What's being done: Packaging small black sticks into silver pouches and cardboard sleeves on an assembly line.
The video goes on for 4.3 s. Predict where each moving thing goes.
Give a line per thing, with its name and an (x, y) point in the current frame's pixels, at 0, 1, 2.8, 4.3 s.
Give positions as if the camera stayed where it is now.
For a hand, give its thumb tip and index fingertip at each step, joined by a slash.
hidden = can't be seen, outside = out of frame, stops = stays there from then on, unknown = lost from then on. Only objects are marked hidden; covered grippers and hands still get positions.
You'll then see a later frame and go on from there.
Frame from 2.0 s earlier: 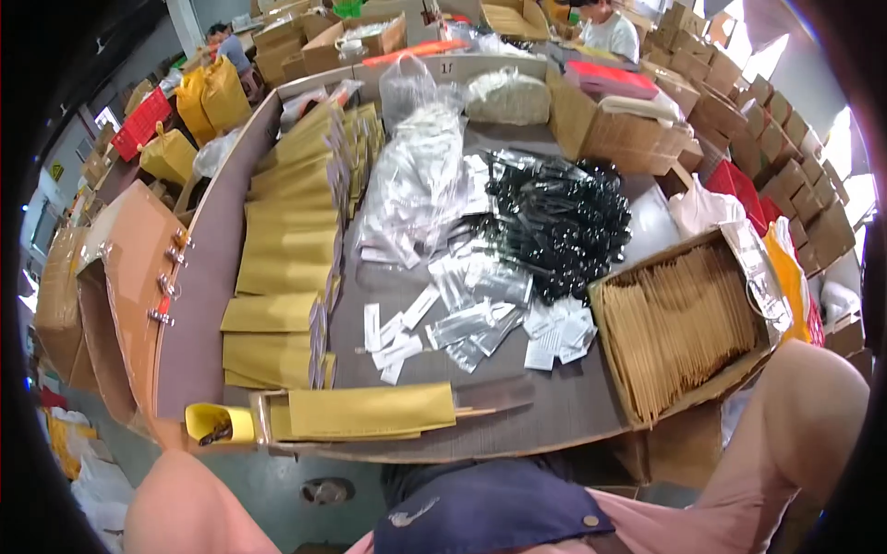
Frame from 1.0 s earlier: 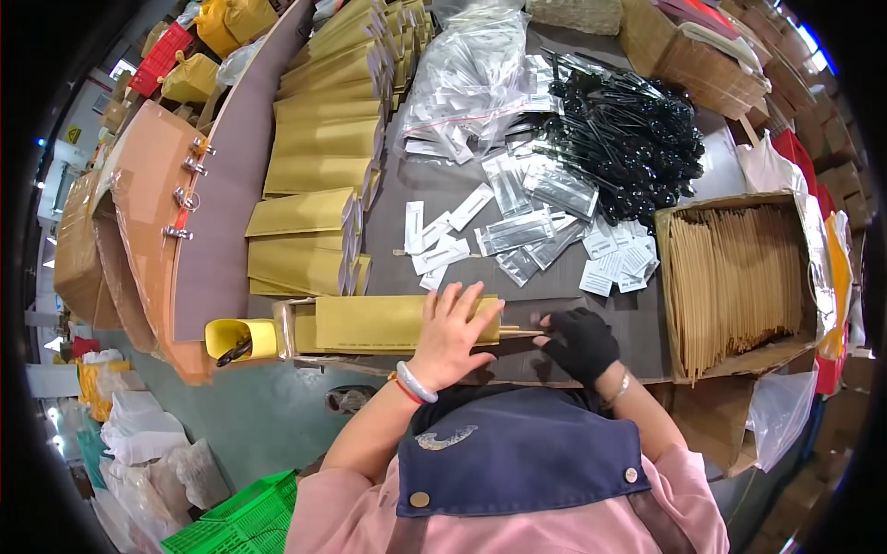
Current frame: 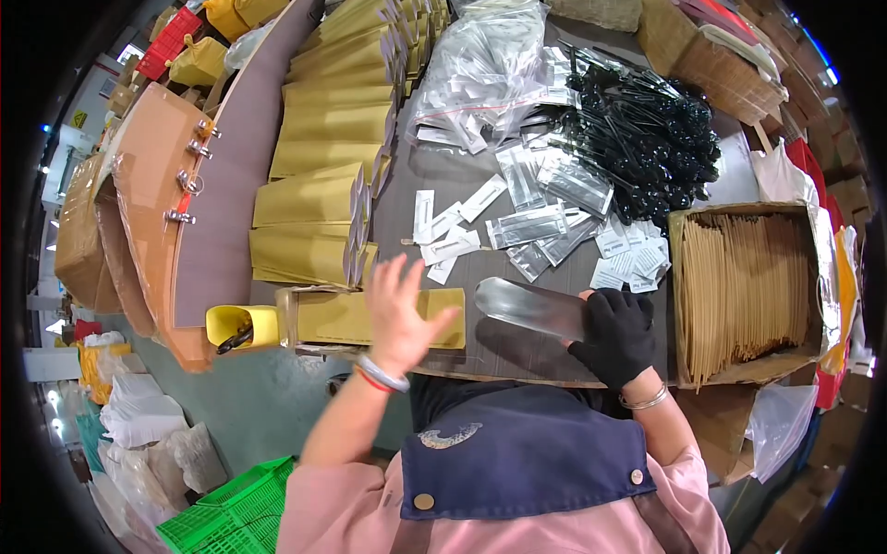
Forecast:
metal scoop guide: (541, 309) (519, 321) stops
narrow white packet: (450, 248) (447, 249) (540, 323) (540, 323)
left hand: (451, 311)/(419, 263) (438, 259)/(432, 243) (701, 176)/(713, 135) (713, 206)/(717, 177)
right hand: (574, 341)/(586, 300) (630, 293)/(648, 273) (641, 294)/(643, 287) (639, 302)/(641, 294)

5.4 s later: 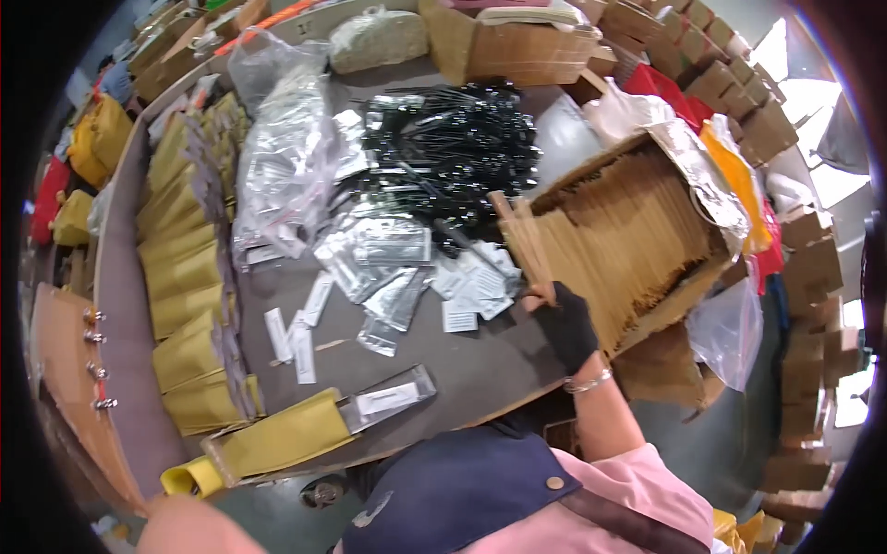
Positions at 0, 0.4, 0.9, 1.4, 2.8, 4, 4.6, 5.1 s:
yellow-brown paper sleeve: (281, 435) (281, 435) (281, 435) (285, 437) (275, 417) hidden hidden hidden
pair of wooden chopsticks: (527, 249) (580, 243) (571, 247) (431, 327) hidden hidden hidden hidden
black plastic spoon: (478, 255) (501, 258) (483, 271) (405, 380) hidden hidden hidden hidden
narrow white packet: hidden hidden hidden hidden hidden (316, 295) (290, 324) (289, 331)
silver foil pouch: hidden (423, 286) (440, 300) (418, 385) hidden hidden hidden hidden
left hand: (284, 280)/(292, 250) (437, 289)/(426, 275) (455, 312)/(437, 286) (383, 442)/(381, 414) (347, 415)/(358, 400) (317, 314)/(306, 300) (273, 330)/(273, 327) (273, 338)/(274, 337)
right hand: (529, 303)/(531, 294) (551, 302)/(550, 293) (543, 308)/(538, 304) (453, 363)/(448, 359) (428, 404)/(416, 362) (512, 312)/(519, 290) (664, 227)/(666, 227) (655, 228)/(657, 230)

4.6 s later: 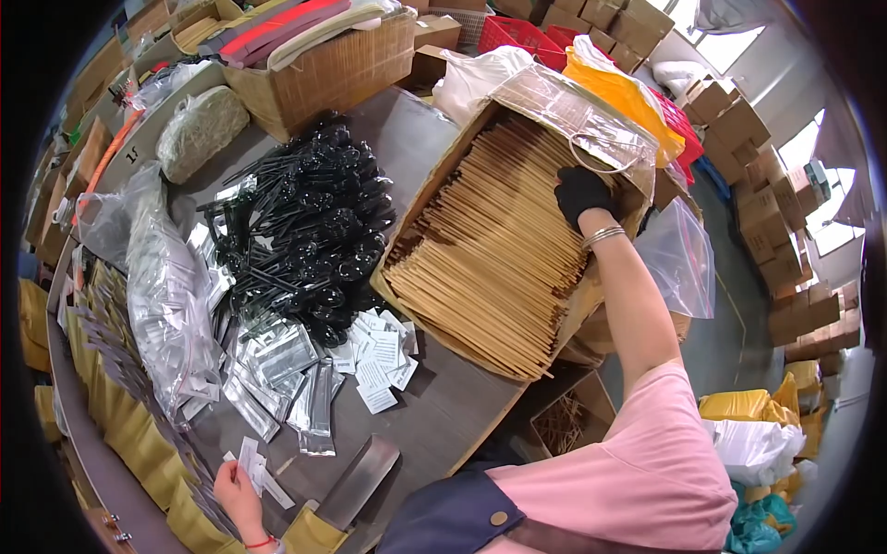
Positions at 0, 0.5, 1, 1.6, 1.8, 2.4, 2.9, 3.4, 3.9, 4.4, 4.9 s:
narrow white packet: (247, 456) (250, 462) (254, 463) (269, 443) (259, 459) (270, 501) (275, 491) (274, 493) (279, 492) (283, 488) (287, 485)
left hand: (236, 468)/(236, 465) (241, 475)/(242, 472) (247, 473)/(246, 469) (257, 457)/(257, 453) (248, 468)/(249, 463) (261, 511)/(262, 508) (265, 502)/(267, 500) (265, 503)/(267, 500) (271, 502)/(272, 499) (273, 500)/(275, 496) (275, 495)/(277, 494)
right hand: (557, 186)/(559, 183) (547, 191)/(550, 190) (547, 200)/(553, 191) (594, 418)/(598, 411) (616, 440)/(623, 427) (524, 163)/(545, 132) (502, 195)/(524, 159) (461, 269)/(488, 217) (519, 261)/(532, 229) (564, 246)/(563, 243) (568, 256)/(572, 245)

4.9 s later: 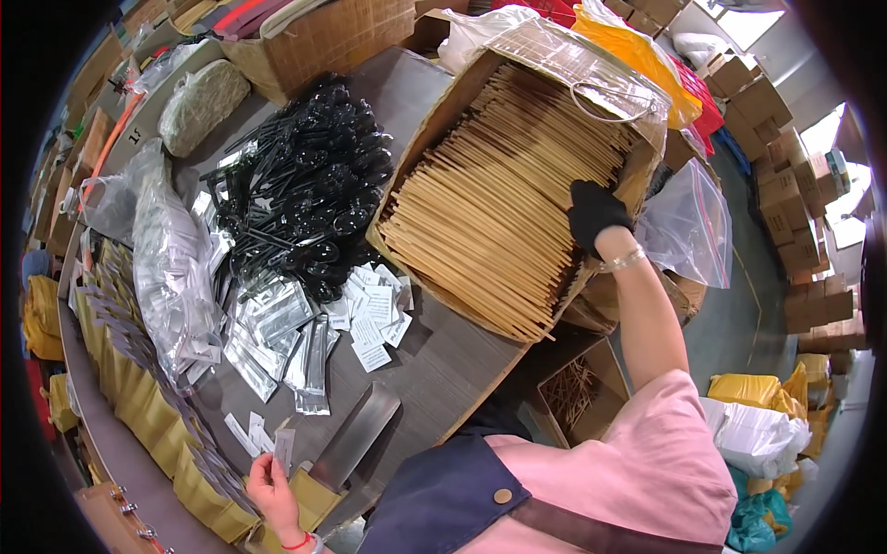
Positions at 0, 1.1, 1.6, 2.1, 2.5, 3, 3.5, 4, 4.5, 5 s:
yellow-brown paper sleeve: (308, 504) (308, 504) (308, 504) (308, 504) (308, 504) (308, 504) (308, 504) (308, 504) (289, 524) (291, 522)
pair of wooden chopsticks: hidden hidden hidden (450, 284) (304, 242) (294, 281) (306, 243) (408, 201) (379, 326) (360, 319)
black plastic spoon: hidden hidden hidden hidden hidden hidden (325, 278) (353, 305) (372, 412) (370, 413)
narrow white packet: (284, 449) (279, 466) (291, 430) (285, 340) (292, 327) (317, 387) (337, 413) (357, 437) (359, 446) (359, 450)
silver foil pouch: hidden hidden hidden hidden (303, 311) (334, 383) (353, 399) (374, 415) (379, 430) (375, 430)
small square white sachet: hidden hidden hidden hidden hidden hidden hidden (353, 404) (352, 433) (352, 433)
left hand: (273, 459)/(274, 458) (272, 476)/(273, 474) (289, 444)/(287, 443) (278, 349)/(271, 349) (301, 351)/(278, 327) (325, 405)/(314, 398) (382, 345)/(362, 315) (361, 395)/(357, 388) (370, 469)/(350, 450) (370, 480)/(363, 460)
right hand: (571, 213)/(576, 202) (534, 205)/(537, 184) (564, 192)/(570, 170) (443, 339)/(442, 334) (351, 281)/(352, 263) (344, 285)/(346, 276) (364, 273)/(370, 268) (415, 286)/(420, 291) (404, 368)/(408, 377) (395, 362)/(406, 374)

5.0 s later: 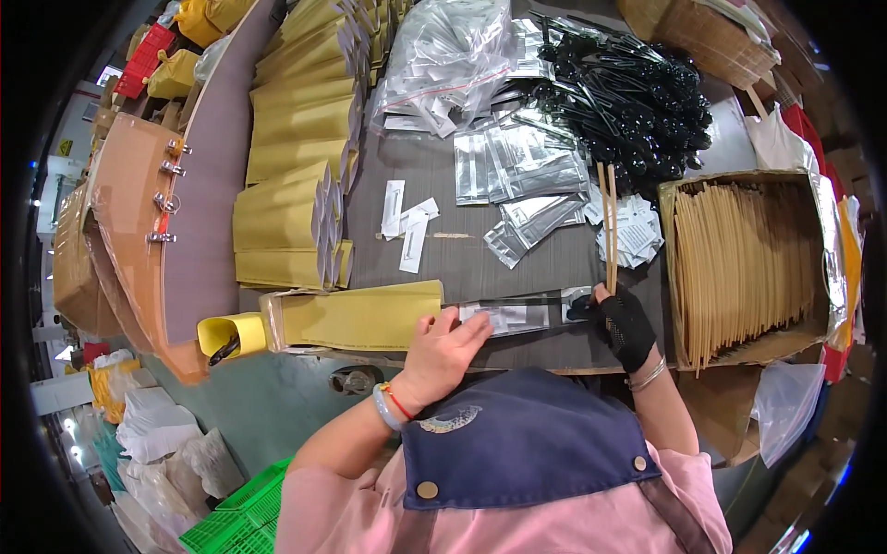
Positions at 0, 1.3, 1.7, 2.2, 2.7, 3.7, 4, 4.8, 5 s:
metal scoop guide: (520, 313) (520, 313) (500, 300) (511, 274) (503, 293) (494, 288) stops
yellow-brown paper sleeve: (363, 317) (379, 314) (383, 313) (328, 271) hidden hidden hidden hidden hidden
pair of wooden chopsticks: (608, 230) (489, 302) hidden hidden hidden hidden hidden hidden hidden
narrow white packet: hidden hidden hidden hidden (415, 243) (467, 190) (473, 170) (525, 299) (525, 299)
silver foil pouch: hidden hidden hidden hidden (474, 167) (474, 167) (467, 159) (535, 294) (535, 294)
left hand: (472, 349)/(487, 329) (476, 337)/(479, 288) (477, 329)/(496, 287) (423, 293)/(440, 280) (449, 312)/(403, 269) (469, 207)/(453, 208) (476, 181)/(445, 168) (449, 341)/(445, 292) (440, 343)/(434, 290)
right hand: (602, 284)/(593, 300) (506, 327)/(496, 303) (522, 327)/(528, 296) (577, 311)/(584, 257) (579, 325)/(581, 275) (743, 285)/(753, 282) (749, 287)/(756, 286) (585, 305)/(568, 286) (589, 298)/(574, 279)

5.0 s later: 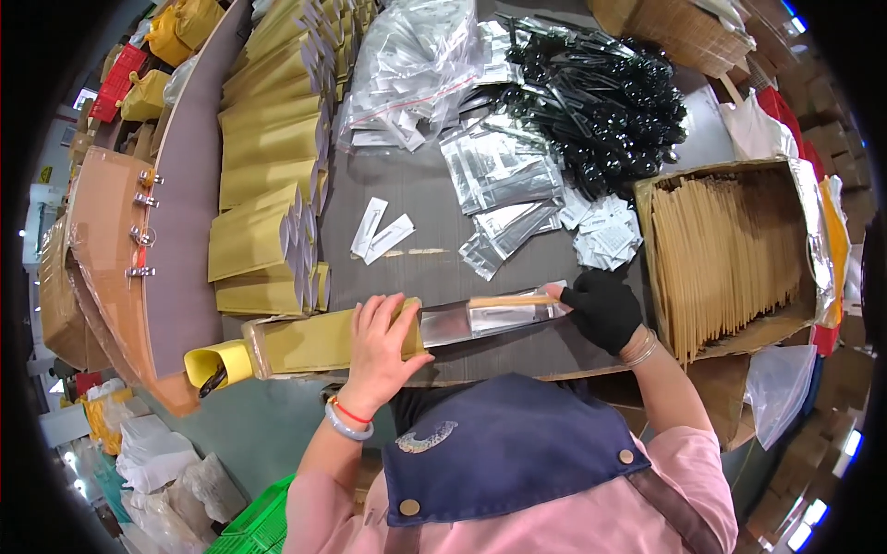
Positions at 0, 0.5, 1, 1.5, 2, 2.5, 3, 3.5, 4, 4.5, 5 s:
metal scoop guide: (457, 323) (457, 323) (457, 323) (457, 323) (457, 323) (457, 323) (497, 291) (488, 319) (443, 324) (461, 325) (461, 325)
yellow-brown paper sleeve: (340, 338) (341, 338) (341, 338) (336, 337) (364, 336) (379, 329) (352, 261) (291, 265) (291, 265) (262, 279) (265, 283)
pair of wooden chopsticks: (514, 301) (535, 129) (569, 197) (520, 312) (488, 322) hidden hidden hidden hidden hidden hidden
black plastic spoon: hidden hidden (560, 230) (513, 290) (484, 303) hidden hidden hidden hidden hidden hidden
small square white sachet: (557, 294) (557, 294) (557, 294) (552, 297) hidden hidden hidden (324, 242) (324, 242) (341, 246) hidden
left hand: (424, 358)/(414, 306) (485, 362)/(495, 321) (449, 363)/(450, 316) (419, 356)/(409, 306) (468, 338)/(466, 293) (472, 327)/(477, 285) (353, 278)/(367, 263) (431, 325)/(385, 287) (372, 295)/(337, 255) (338, 276)/(316, 230) (331, 286)/(287, 222)
right hand: (571, 301)/(554, 284) (565, 161)/(575, 139) (587, 248)/(599, 215) (566, 311)/(553, 291) (506, 325)/(498, 304) (481, 325)/(488, 305) (551, 316)/(566, 265) (547, 335)/(552, 287) (468, 338)/(464, 289) (359, 247)/(359, 233) (382, 241)/(377, 232)

